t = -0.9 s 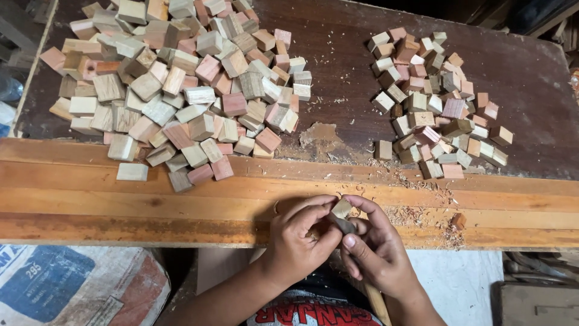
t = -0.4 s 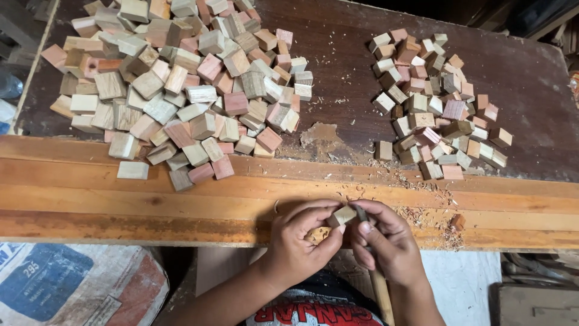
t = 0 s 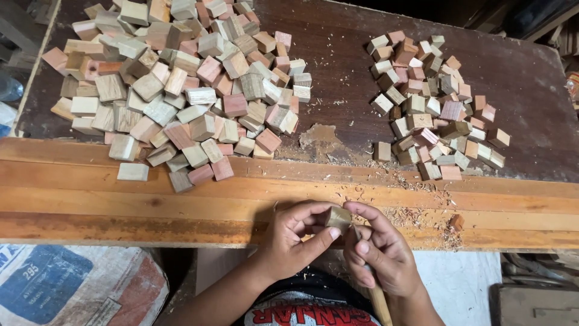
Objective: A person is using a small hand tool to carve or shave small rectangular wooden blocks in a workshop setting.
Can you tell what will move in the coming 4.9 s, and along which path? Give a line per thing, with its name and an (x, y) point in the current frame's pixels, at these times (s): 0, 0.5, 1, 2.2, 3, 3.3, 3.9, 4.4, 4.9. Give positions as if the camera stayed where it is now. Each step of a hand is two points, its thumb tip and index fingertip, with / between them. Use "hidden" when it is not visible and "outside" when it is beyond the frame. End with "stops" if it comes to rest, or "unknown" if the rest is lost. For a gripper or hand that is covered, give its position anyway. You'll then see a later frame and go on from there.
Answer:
wood-handled carving knife: (374, 283) (376, 281) (373, 281) (372, 285) (319, 165) (342, 161) (441, 238) (399, 259) (370, 288)
small pale wooden block: (381, 104) (381, 104) (381, 104) (381, 104) (381, 104) (378, 117) (372, 141) (368, 162) (340, 207)
left hand: (334, 237)/(336, 210) (338, 241)/(347, 216) (345, 241)/(341, 204) (328, 228)/(337, 209) (194, 55)/(194, 44) (263, 62)/(252, 50) (373, 110)/(386, 104) (356, 167)/(353, 165) (337, 224)/(333, 208)
right hand: (359, 242)/(347, 205) (365, 237)/(354, 213) (361, 240)/(352, 216) (357, 244)/(345, 215) (259, 66)/(252, 46) (297, 55)/(289, 23) (437, 173)/(431, 148) (395, 202)/(385, 175) (343, 236)/(341, 195)

